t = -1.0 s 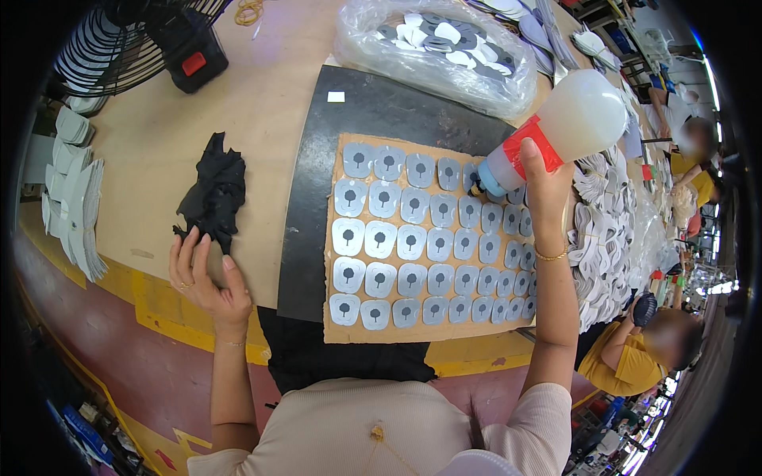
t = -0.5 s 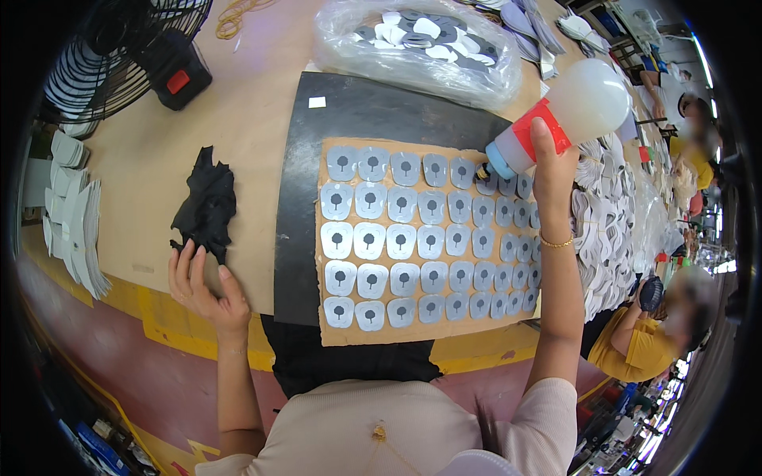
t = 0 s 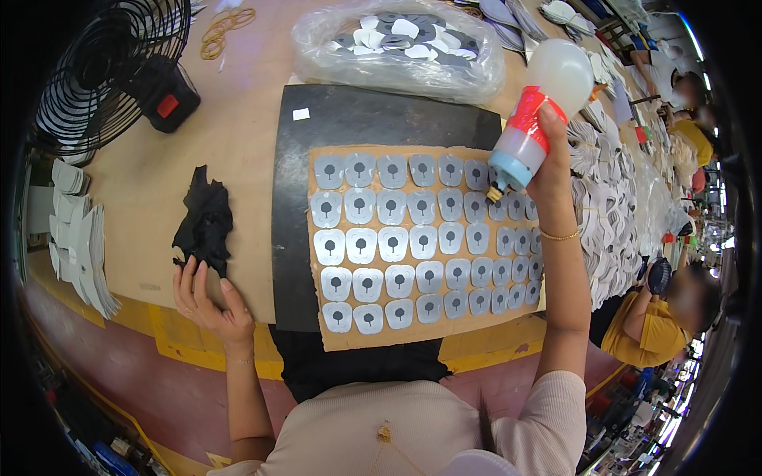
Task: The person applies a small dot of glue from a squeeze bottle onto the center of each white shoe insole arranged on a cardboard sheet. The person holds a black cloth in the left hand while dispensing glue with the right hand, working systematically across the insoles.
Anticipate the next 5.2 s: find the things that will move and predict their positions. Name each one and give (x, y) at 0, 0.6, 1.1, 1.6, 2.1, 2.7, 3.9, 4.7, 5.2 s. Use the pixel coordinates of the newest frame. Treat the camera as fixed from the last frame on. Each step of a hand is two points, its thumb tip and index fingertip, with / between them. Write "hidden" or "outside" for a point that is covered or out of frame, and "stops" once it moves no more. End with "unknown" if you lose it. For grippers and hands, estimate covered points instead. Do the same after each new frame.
glue squeeze bottle with red label and blue cap: (537, 117) (540, 112) (549, 125) (565, 127) (559, 129) (561, 125) (582, 138) (587, 144) (640, 183)
right hand: (543, 105)/(522, 97) (509, 116)/(516, 103) (520, 130)/(524, 118) (554, 121)/(543, 112) (551, 124)/(541, 113) (549, 123)/(539, 112) (562, 132)/(562, 125) (579, 138)/(570, 130) (663, 189)/(635, 182)

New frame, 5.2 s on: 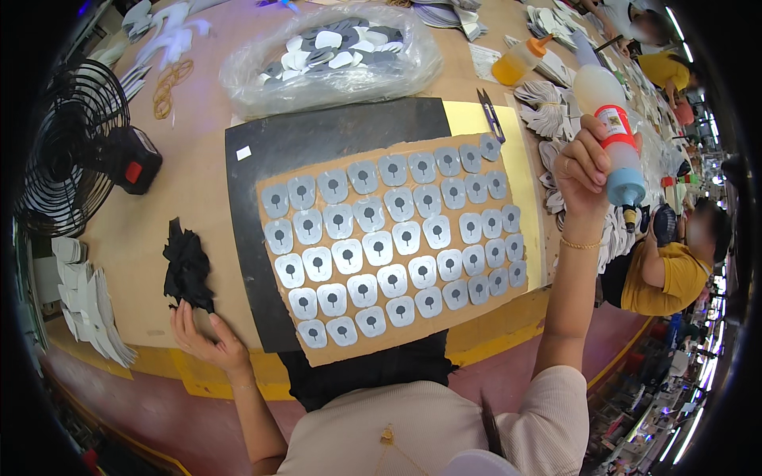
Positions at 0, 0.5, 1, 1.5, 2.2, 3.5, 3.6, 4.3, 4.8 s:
glue squeeze bottle with red label and blue cap: (611, 131) (595, 93) (506, 46) (499, 40) stops
small white square piece: (243, 152) (243, 152) (243, 152) (243, 152) (252, 156) outside outside outside outside
cardboard sheet with rows of grey pieces: (391, 244) (391, 244) (391, 244) (391, 244) (391, 244) (391, 244) (391, 244) (391, 244) (409, 238)
left hand: (209, 316)/(185, 303) (209, 315)/(175, 311) (226, 298)/(183, 296) (219, 304)/(185, 298) (222, 310)/(193, 301) (212, 312)/(190, 300) (213, 313)/(191, 300) (210, 307)/(184, 297) (210, 307)/(174, 309)
right hand: (639, 132)/(602, 131) (585, 133)/(605, 104) (506, 36)/(504, 29) (363, 128)/(355, 117) (260, 153)/(270, 147) (539, 0)/outside (540, 1)/outside (567, 10)/outside (511, 200)/(502, 203)

